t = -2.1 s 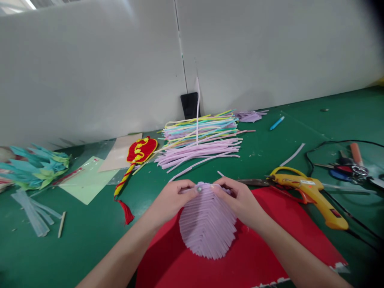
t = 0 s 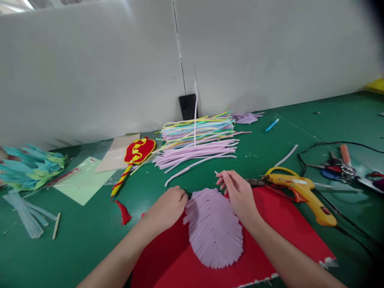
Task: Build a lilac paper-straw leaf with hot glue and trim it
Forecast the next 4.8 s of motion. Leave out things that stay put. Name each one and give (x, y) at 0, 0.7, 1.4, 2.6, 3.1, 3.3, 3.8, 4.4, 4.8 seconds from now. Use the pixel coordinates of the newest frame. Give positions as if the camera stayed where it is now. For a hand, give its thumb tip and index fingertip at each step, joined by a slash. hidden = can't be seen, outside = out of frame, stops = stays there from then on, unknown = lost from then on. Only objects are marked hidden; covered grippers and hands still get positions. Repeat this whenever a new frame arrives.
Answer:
lilac paper-straw leaf: (215, 229) (215, 229) (215, 229) (224, 226) (224, 226) (224, 226) (222, 226) (224, 227) (216, 226)
long lilac paper straw: (199, 162) (199, 162) (199, 162) (199, 162) (199, 162) (199, 162) (199, 162) (191, 163) (223, 170)
left hand: (186, 195)/(187, 209) (186, 199)/(188, 202) (185, 195)/(188, 197) (212, 227)/(215, 214) (211, 226)/(215, 215) (211, 227)/(215, 216) (214, 227)/(214, 215) (210, 225)/(214, 218) (193, 201)/(197, 208)
right hand: (225, 173)/(217, 179) (222, 171)/(216, 176) (219, 169)/(213, 176) (241, 182)/(241, 190) (238, 180)/(242, 182) (239, 177)/(242, 178) (209, 169)/(202, 163) (201, 162)/(193, 159) (233, 171)/(226, 169)

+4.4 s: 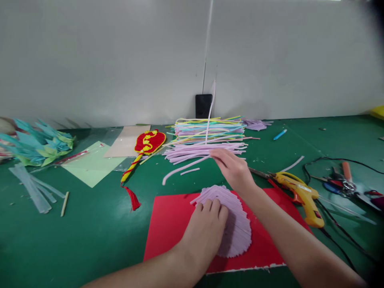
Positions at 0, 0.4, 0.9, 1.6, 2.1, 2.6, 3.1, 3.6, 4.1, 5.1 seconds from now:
long lilac paper straw: (206, 158) (236, 169) (236, 172) (235, 176) (216, 157) (215, 156) (227, 157) (226, 161) (236, 167) (249, 157)
left hand: (218, 219)/(221, 213) (206, 195)/(208, 202) (202, 176)/(201, 176) (198, 178)/(199, 181) (183, 167)/(184, 167) (181, 165)/(183, 165) (189, 167)/(189, 168) (191, 169)/(192, 170) (195, 174)/(195, 175) (198, 172)/(197, 173)
right hand: (217, 159)/(209, 155) (248, 171)/(240, 168) (245, 174)/(238, 173) (240, 177)/(240, 178) (240, 174)/(236, 170) (239, 176)/(234, 173) (236, 180)/(229, 180) stops

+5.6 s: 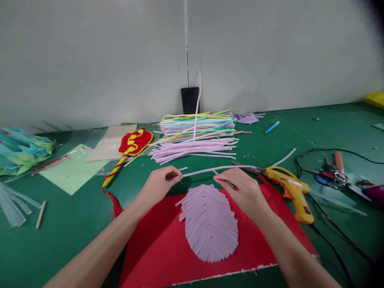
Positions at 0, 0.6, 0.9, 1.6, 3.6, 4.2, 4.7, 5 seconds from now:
long lilac paper straw: (220, 168) (206, 160) stops
short lilac paper straw piece: (182, 169) (182, 169) (182, 169) (178, 172) hidden (203, 187) (195, 183) (208, 179)
left hand: (180, 178)/(181, 178) (166, 168)/(170, 165) (168, 168)/(174, 166) (170, 173)/(171, 174) unknown
right hand: (221, 181)/(215, 180) (220, 182)/(213, 181) (220, 182)/(213, 182) (220, 180)/(220, 186) (220, 174)/(220, 175) (209, 183)/(209, 183) (211, 184)/(209, 185) (218, 182)/(221, 185)

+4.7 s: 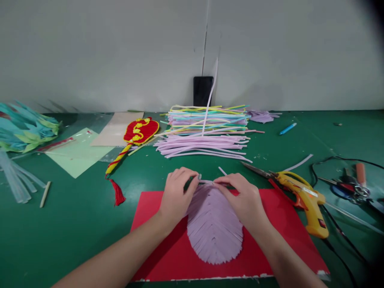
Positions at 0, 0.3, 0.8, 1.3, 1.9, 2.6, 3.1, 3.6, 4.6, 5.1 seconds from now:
lilac paper-straw leaf: (215, 224) (214, 224) (211, 215) stops
short lilac paper straw piece: (206, 182) (218, 178) (218, 181) stops
left hand: (199, 180)/(199, 182) (205, 190)/(202, 187) (201, 182)/(198, 182) (201, 182)/(199, 180) (201, 183)/(204, 174) (201, 183)/(209, 178) (201, 182)/(209, 178) (201, 183)/(209, 178) (200, 182)/(207, 174) (200, 182)/(207, 175)
right hand: (219, 184)/(216, 184) (226, 181)/(228, 185) (225, 184)/(225, 188) (226, 185)/(225, 188) (229, 185)/(224, 187) (228, 186)/(224, 184) (228, 186)/(225, 187) (231, 182)/(226, 186) (230, 185)/(227, 186) (231, 186)/(227, 188)

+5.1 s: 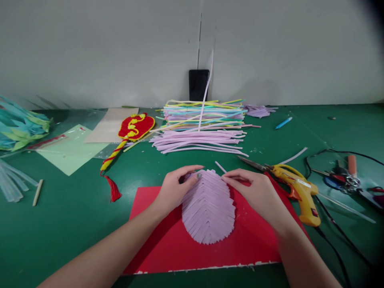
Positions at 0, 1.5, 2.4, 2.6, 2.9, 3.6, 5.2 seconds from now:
lilac paper-straw leaf: (208, 207) (210, 215) (208, 218) (208, 219) (208, 220) (208, 220) (187, 256)
short lilac paper straw piece: (215, 175) (217, 173) (211, 177) (209, 175) (209, 175) (208, 173) (201, 160)
yellow hot glue gun: (303, 189) (303, 189) (312, 192) (307, 193) (315, 194) (347, 185) (347, 185)
red and yellow scissors: (266, 170) (266, 170) (266, 170) (266, 170) (266, 170) (268, 171) (217, 205)
left hand: (197, 176)/(203, 169) (198, 180)/(203, 178) (196, 178)/(198, 179) (195, 177)/(196, 179) (195, 178)/(197, 179) (194, 176)/(196, 177) (180, 166)/(181, 172)
right hand: (227, 179)/(223, 182) (228, 176)/(225, 178) (288, 177)/(291, 181) (305, 198)/(312, 206) (302, 199)/(311, 209) (291, 187)/(285, 177) (201, 229)/(210, 226)

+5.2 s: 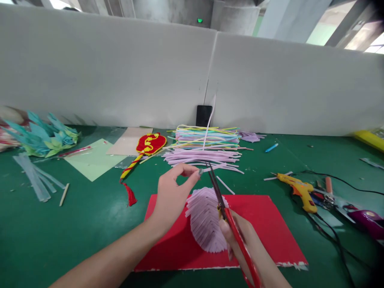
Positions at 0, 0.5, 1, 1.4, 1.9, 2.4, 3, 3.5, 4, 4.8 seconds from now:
lilac paper-straw leaf: (206, 219) (206, 219) (206, 219) (206, 219) (206, 219) (213, 215) (214, 218) (216, 226) (217, 233) (224, 221)
short lilac paper straw piece: (211, 169) (218, 173) (217, 173) (215, 176) (206, 181) (207, 188) (208, 190) (207, 192) (205, 198) hidden
yellow hot glue gun: (302, 189) (302, 189) (302, 189) (302, 189) (302, 189) (302, 189) (300, 186) (326, 172) (302, 169) (221, 174)
red and yellow scissors: (221, 206) (222, 205) (223, 204) (223, 204) (247, 198) (263, 195) stops
left hand: (197, 172)/(197, 176) (201, 176)/(203, 179) (201, 177)/(204, 178) (201, 178)/(203, 183) (201, 180)/(204, 182) (202, 187)/(205, 187) (203, 190)/(206, 192) (202, 190)/(205, 192) (199, 193)/(200, 197) (216, 226)/(220, 222)

